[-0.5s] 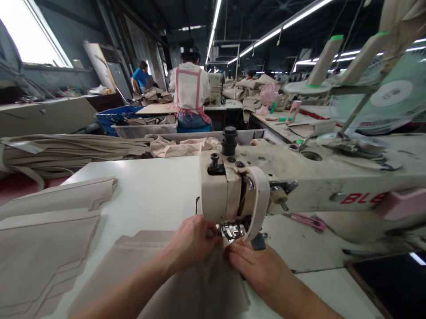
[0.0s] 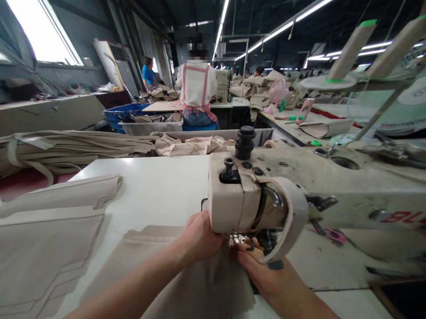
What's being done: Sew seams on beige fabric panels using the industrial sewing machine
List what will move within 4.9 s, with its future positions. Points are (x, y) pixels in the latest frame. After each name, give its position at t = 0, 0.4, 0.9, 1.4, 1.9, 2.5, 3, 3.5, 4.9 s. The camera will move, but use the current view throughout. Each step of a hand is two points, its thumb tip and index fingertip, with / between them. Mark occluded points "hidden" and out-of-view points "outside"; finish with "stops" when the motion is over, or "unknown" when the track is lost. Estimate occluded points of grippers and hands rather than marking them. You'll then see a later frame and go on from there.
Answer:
beige fabric pouch piece: (178, 282) (182, 275) (163, 284) (164, 290) (167, 289) (158, 285) (163, 249) (166, 226) (189, 299)
right hand: (239, 257)/(228, 262) (243, 256)/(233, 269) (243, 290)/(239, 264) (233, 315)/(231, 313) (239, 318)/outside outside/(229, 313) (241, 283)/(224, 268) (243, 282)/(226, 254) (241, 277)/(231, 273)

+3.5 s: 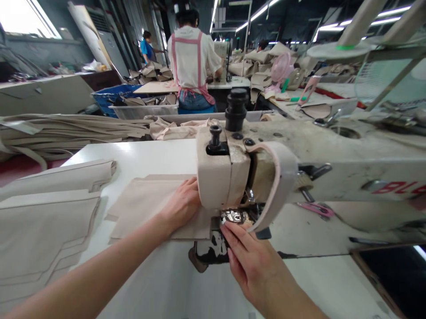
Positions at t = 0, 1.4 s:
beige fabric pouch piece: (160, 206) (183, 268)
left hand: (204, 194)/(212, 200) (226, 231)/(228, 236)
right hand: (234, 253)/(219, 230) (231, 249)/(222, 246)

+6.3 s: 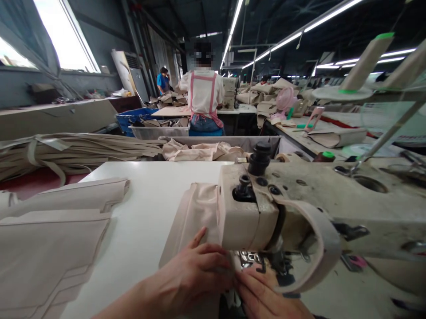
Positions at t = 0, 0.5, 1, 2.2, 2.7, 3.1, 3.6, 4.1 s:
beige fabric pouch piece: (194, 237) (195, 219) (172, 295) (167, 289) (172, 271) (170, 265) (172, 262) (173, 250)
left hand: (223, 289)/(242, 295) (213, 234)/(213, 244) outside/(239, 310) (233, 267)/(234, 274) unknown

